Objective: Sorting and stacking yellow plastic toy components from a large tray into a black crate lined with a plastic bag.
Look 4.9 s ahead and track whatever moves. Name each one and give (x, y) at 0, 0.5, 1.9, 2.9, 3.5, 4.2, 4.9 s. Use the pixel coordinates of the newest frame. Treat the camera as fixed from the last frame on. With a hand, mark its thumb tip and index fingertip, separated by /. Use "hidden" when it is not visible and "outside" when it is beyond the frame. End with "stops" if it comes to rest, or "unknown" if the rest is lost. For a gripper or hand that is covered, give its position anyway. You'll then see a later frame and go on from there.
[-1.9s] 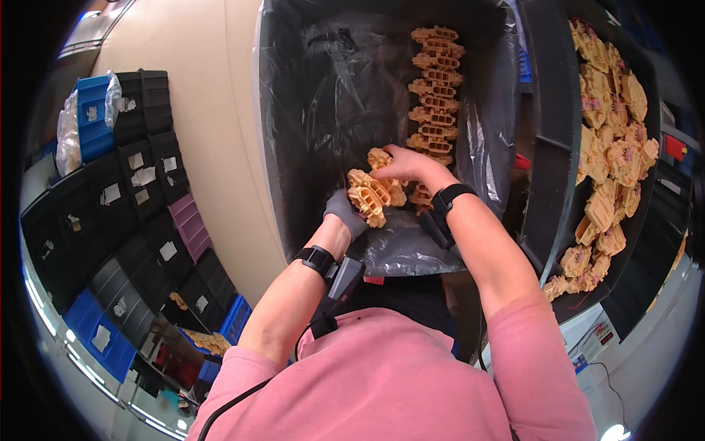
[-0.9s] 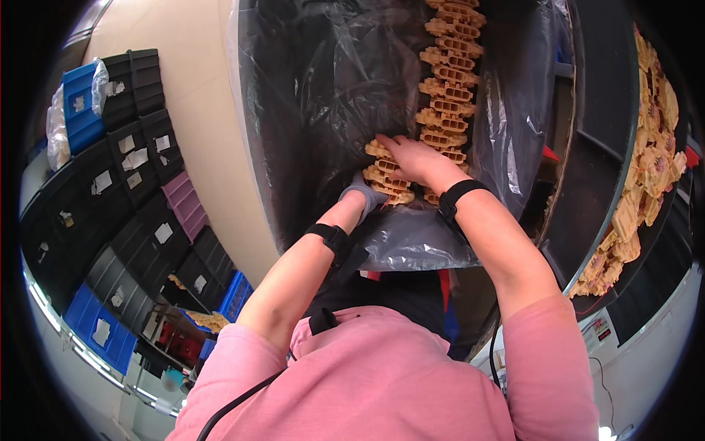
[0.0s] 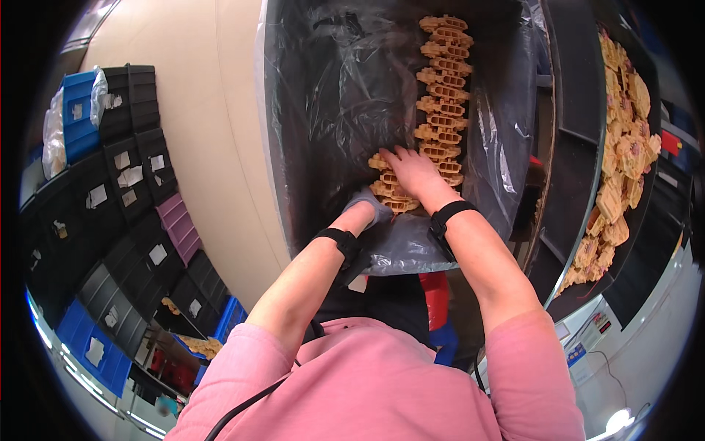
yellow plastic toy gearbox: hidden hidden (524, 304) (560, 268) (494, 295) (499, 326) (469, 327)
yellow plastic toy gearbox: hidden hidden (575, 291) (559, 289) (521, 279) (523, 313) (495, 315)
yellow plastic toy gearbox: hidden (584, 246) (584, 246) (584, 246) (579, 246) (570, 366) (518, 327)
left hand: (404, 215)/(380, 184) (328, 250)/(330, 200) (537, 285)/(540, 270) (566, 286)/(556, 221) (508, 269)/(528, 245) (510, 312)/(530, 278) (489, 286)/(526, 275)
right hand: (401, 188)/(385, 149) (544, 275)/(554, 239) (572, 309)/(587, 279) (556, 312)/(543, 283) (570, 260)/(586, 241) (565, 347)/(575, 351) (600, 263)/(610, 229)

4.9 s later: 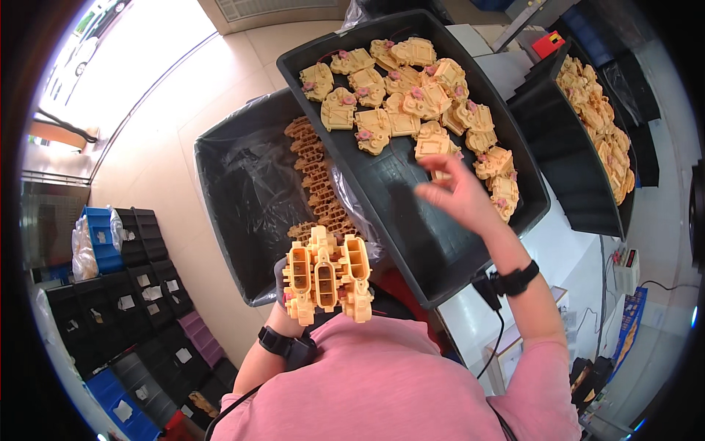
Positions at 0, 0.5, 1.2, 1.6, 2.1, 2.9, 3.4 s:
yellow plastic toy gearbox: (298, 278) (265, 279) (223, 281) (238, 288) (260, 257) (281, 254) (284, 245)
yellow plastic toy gearbox: (324, 270) (287, 268) (239, 269) (250, 281) (277, 258) (282, 264) (290, 253)
yellow plastic toy gearbox: (355, 276) (307, 268) (228, 274) (243, 290) (274, 264) (281, 264) (283, 257)
yellow plastic toy gearbox: (433, 143) (466, 188) (264, 253) (265, 279) (291, 267) (290, 275) (291, 269)
left hand: (287, 243)/(337, 236) (253, 251)/(290, 235) (213, 253)/(247, 242) (226, 271)/(250, 267) (272, 240)/(278, 238) (287, 240)/(286, 245) (286, 255)/(281, 239)
right hand: (421, 193)/(425, 164) (456, 195)/(477, 170) (265, 275)/(276, 230) (270, 289)/(282, 272) (292, 273)/(293, 267) stops

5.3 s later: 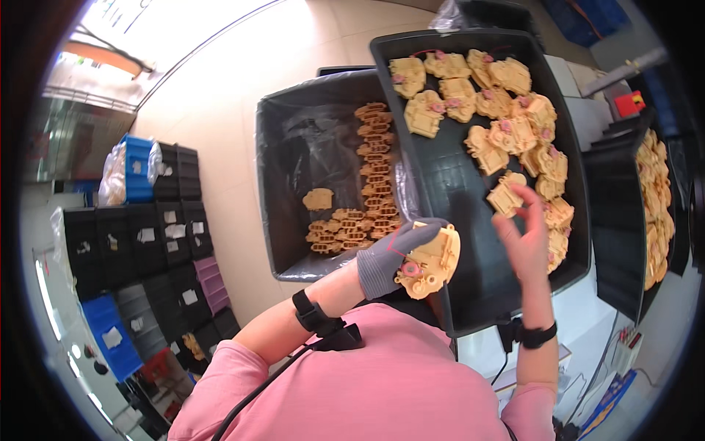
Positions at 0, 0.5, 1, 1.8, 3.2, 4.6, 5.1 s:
yellow plastic toy gearbox: (428, 261) (388, 252) (431, 259) (365, 239) (363, 259) (224, 247) (220, 248)
yellow plastic toy gearbox: (507, 194) (488, 207) (453, 232) (389, 222) (394, 241) (256, 233) (248, 236)
yellow plastic toy gearbox: (485, 150) (485, 150) (485, 150) (475, 167) (410, 265) (239, 254) (237, 255)
yellow plastic toy gearbox: (512, 135) (512, 135) (512, 135) (512, 135) (480, 149) (365, 220) (243, 250)
left hand: (429, 242)/(444, 227) (375, 218)/(394, 222) (430, 237)/(437, 227) (358, 230)/(373, 203) (362, 227)/(391, 219) (233, 223)/(252, 212) (253, 248)/(256, 222)
right hand: (493, 219)/(513, 188) (491, 203)/(508, 194) (443, 217)/(450, 207) (481, 184)/(494, 176) (489, 157)/(495, 141) (360, 229)/(377, 197) (272, 250)/(246, 234)

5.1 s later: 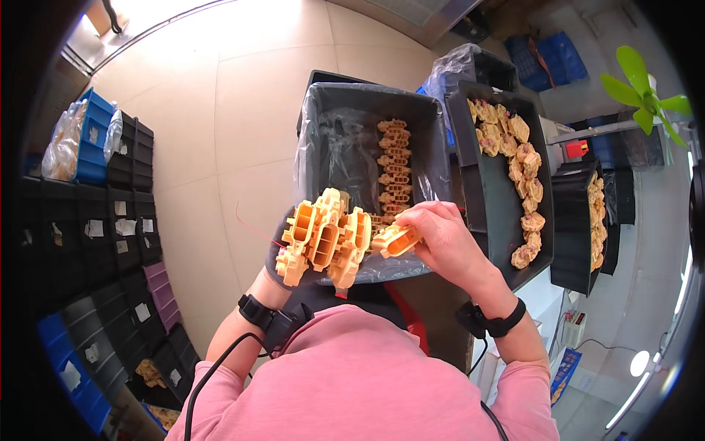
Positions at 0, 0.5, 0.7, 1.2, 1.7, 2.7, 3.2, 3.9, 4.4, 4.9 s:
yellow plastic toy gearbox: (296, 241) (283, 241) (291, 251) (317, 270) (365, 267) (362, 190) (369, 199) (367, 208) stops
yellow plastic toy gearbox: (325, 229) (313, 229) (321, 243) (340, 259) (375, 257) (367, 183) (363, 189) (361, 195) stops
yellow plastic toy gearbox: (351, 248) (338, 249) (345, 264) (356, 277) (382, 263) (374, 184) (372, 184) (364, 190) (361, 192) (359, 191)
yellow plastic toy gearbox: (398, 238) (372, 258) (368, 266) (377, 261) (389, 261) (370, 173) (362, 175) (355, 183) stops
yellow plastic toy gearbox: (335, 202) (335, 202) (335, 202) (335, 202) (335, 202) (335, 202) (335, 202) (344, 200) (339, 218) (344, 224)
left hand: (335, 243)/(331, 213) (306, 230)/(313, 210) (307, 239)/(318, 217) (312, 250)/(337, 244) (359, 244)/(375, 253) (349, 195)/(352, 197) (364, 209)/(365, 206) (343, 211)/(330, 195) (331, 205)/(322, 202) (328, 231)/(330, 224)
right hand: (415, 239)/(404, 222) (395, 255)/(374, 238) (392, 255)/(366, 249) (392, 269)/(389, 238) (382, 268)/(377, 251) (370, 178)/(366, 170) (374, 184)/(359, 166) (375, 200)/(352, 179) (371, 201)/(351, 178) (368, 200)/(352, 175)

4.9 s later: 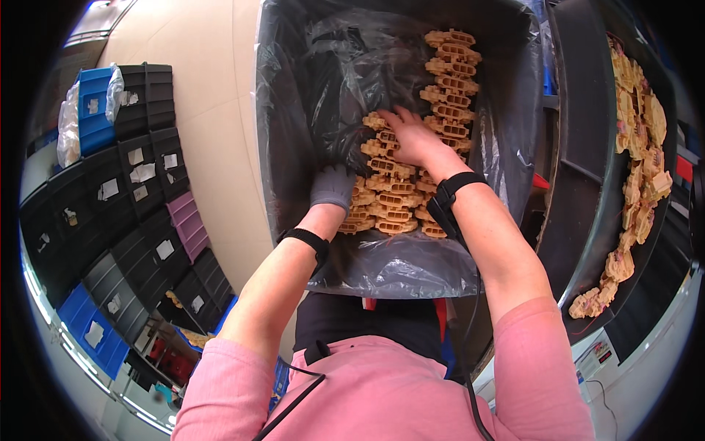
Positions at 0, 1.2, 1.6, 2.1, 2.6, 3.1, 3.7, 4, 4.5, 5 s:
yellow plastic toy gearbox: hidden (628, 355) (603, 289) (576, 388) (568, 405) (565, 404) (531, 416) (522, 411) (544, 415) (545, 409)
yellow plastic toy gearbox: (590, 302) (590, 302) (590, 302) (571, 305) (571, 324) (559, 373) (524, 345) (524, 328) (542, 333) (534, 334)
yellow plastic toy gearbox: hidden (615, 258) (615, 258) (615, 258) (615, 258) (615, 258) (611, 258) (616, 261) (543, 375) (534, 377)
left hand: (340, 187)/(346, 176) (253, 249)/(285, 212) (457, 340)/(499, 300) (555, 324)/(553, 307) (543, 323)/(546, 315) (537, 349)/(551, 318) (515, 330)/(528, 323) (496, 313)/(521, 303) (526, 325)/(541, 309) (527, 329)/(541, 307)
right hand: (401, 150)/(381, 111) (527, 324)/(535, 276) (578, 291)/(610, 277) (573, 310)/(602, 289) (566, 344)/(581, 319) (554, 386)/(554, 388) (614, 277)/(631, 262) (617, 292)/(628, 278) (569, 386)/(570, 387) (555, 385)/(563, 392)

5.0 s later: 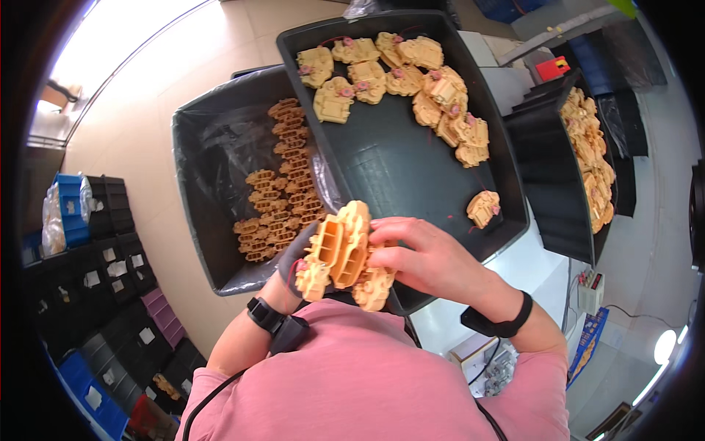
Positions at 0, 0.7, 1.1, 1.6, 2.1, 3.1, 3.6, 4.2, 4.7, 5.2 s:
yellow plastic toy gearbox: (319, 258) (288, 272) (235, 286) (212, 300) (218, 243) (227, 195) (236, 190) (246, 198) (225, 190) hidden
yellow plastic toy gearbox: (350, 244) (318, 251) (260, 264) (226, 287) (240, 238) (236, 201) (242, 200) (243, 210) (231, 202) hidden
yellow plastic toy gearbox: (376, 279) (355, 269) (302, 278) (253, 305) (251, 262) (235, 213) (238, 211) (248, 213) (235, 214) hidden
yellow plastic toy gearbox: (483, 208) (474, 211) (306, 256) (248, 291) (260, 252) (249, 215) (249, 215) (245, 219) (241, 223) hidden
yellow plastic toy gearbox: hidden hidden hidden hidden hidden hidden hidden hidden (435, 82) (424, 119)
left hand: (320, 232)/(345, 223) (277, 239)/(311, 231) (230, 251)/(269, 236) (215, 265)/(245, 269) (229, 221)/(240, 223) (246, 197)/(245, 193) (238, 201)/(239, 193) (236, 205)/(243, 195) (220, 183)/(236, 169) (257, 209)/(275, 184)
right hand: (388, 271)/(375, 261) (462, 214)/(482, 185) (315, 283)/(311, 211) (242, 293)/(248, 272) (254, 249)/(260, 237) (239, 204)/(251, 214) (231, 209)/(249, 219) (234, 220)/(244, 218) (390, 160)/(411, 150) (415, 134)/(437, 110)

